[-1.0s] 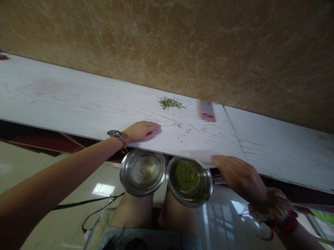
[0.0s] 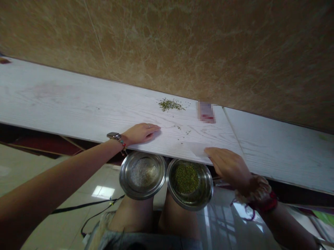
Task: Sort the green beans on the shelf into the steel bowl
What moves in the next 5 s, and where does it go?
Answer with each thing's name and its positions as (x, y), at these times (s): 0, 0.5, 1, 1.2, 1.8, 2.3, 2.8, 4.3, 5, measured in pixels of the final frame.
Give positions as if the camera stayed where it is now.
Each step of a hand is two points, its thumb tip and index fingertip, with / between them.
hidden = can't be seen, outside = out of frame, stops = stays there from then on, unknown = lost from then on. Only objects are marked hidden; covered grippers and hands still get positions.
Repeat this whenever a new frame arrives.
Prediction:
translucent plastic card: (198, 149) (196, 147) (195, 140) (195, 143) (200, 150) (200, 151) (198, 146) (193, 157) (204, 139)
right hand: (213, 154)/(204, 152) (209, 152)/(201, 149) (209, 144)/(200, 142) (211, 147)/(200, 145) (216, 154)/(206, 152) (215, 153)/(207, 152) (211, 148)/(204, 146) (210, 158)/(199, 158) (215, 142)/(208, 138)

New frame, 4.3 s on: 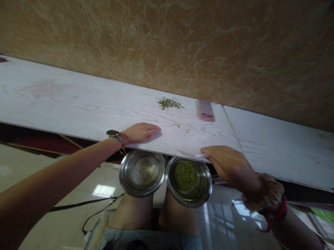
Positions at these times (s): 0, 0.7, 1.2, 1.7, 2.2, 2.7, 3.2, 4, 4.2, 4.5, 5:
translucent plastic card: (192, 155) (203, 137) (200, 129) (198, 142) (199, 144) (200, 146) (201, 149) (201, 153) (203, 153) (200, 154) (196, 153)
right hand: (208, 156)/(198, 155) (214, 140)/(208, 136) (209, 130)/(203, 128) (211, 142)/(203, 141) (213, 143)/(205, 142) (215, 147)/(206, 145) (216, 150)/(207, 148) (218, 155)/(207, 154) (218, 155)/(208, 153) (216, 155)/(207, 154) (209, 154)/(200, 151)

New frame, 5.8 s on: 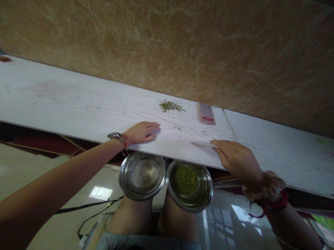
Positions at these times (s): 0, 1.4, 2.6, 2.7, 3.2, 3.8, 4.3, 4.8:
translucent plastic card: (203, 145) (197, 150) (189, 136) (188, 137) (188, 142) (189, 137) (191, 144) (193, 142)
right hand: (216, 148)/(208, 145) (212, 151)/(204, 150) (199, 136)/(193, 137) (198, 137)/(193, 138) (199, 142)/(194, 144) (200, 140)/(195, 140) (202, 144)/(196, 145) (205, 145)/(199, 145)

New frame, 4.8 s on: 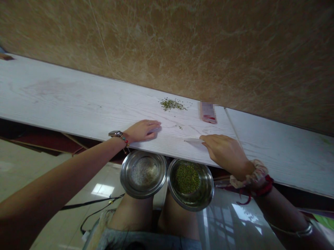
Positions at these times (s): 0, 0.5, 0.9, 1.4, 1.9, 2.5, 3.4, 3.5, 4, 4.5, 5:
translucent plastic card: (194, 141) (194, 147) (194, 145) (197, 153) (206, 147) (192, 130) (189, 136) (188, 135) (190, 137) (191, 142) (189, 143)
right hand: (207, 143)/(200, 144) (206, 146)/(199, 147) (206, 146)/(198, 146) (209, 153)/(201, 152) (219, 149)/(210, 146) (203, 129)/(195, 128) (200, 136)/(193, 135) (198, 136)/(190, 135) (202, 138)/(194, 136) (205, 144)/(195, 142) (203, 146)/(194, 146)

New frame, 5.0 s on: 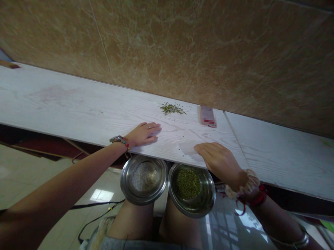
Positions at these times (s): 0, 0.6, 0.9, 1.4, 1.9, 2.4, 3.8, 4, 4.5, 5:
translucent plastic card: (189, 148) (191, 155) (193, 166) (200, 140) (196, 134) (199, 134) (200, 143) stops
right hand: (203, 151)/(194, 151) (205, 156)/(194, 156) (209, 169)/(200, 167) (212, 141)/(206, 138) (206, 135)/(201, 132) (207, 138)/(201, 135) (193, 173)/(189, 174) (193, 173)/(189, 174) (196, 175)/(194, 178) (192, 174)/(189, 176)

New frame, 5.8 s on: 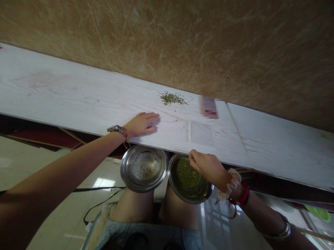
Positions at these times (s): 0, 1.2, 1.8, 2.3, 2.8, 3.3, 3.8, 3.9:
translucent plastic card: (201, 133) (200, 132) (199, 132) (196, 133) (196, 135) (200, 140) (199, 143) (198, 143)
right hand: (192, 158)/(191, 158) (206, 142)/(200, 137) (212, 134)/(201, 131) (211, 136)/(200, 135) (212, 139)/(199, 137) (219, 145)/(204, 141) (219, 149)/(203, 145) (218, 148)/(203, 145)

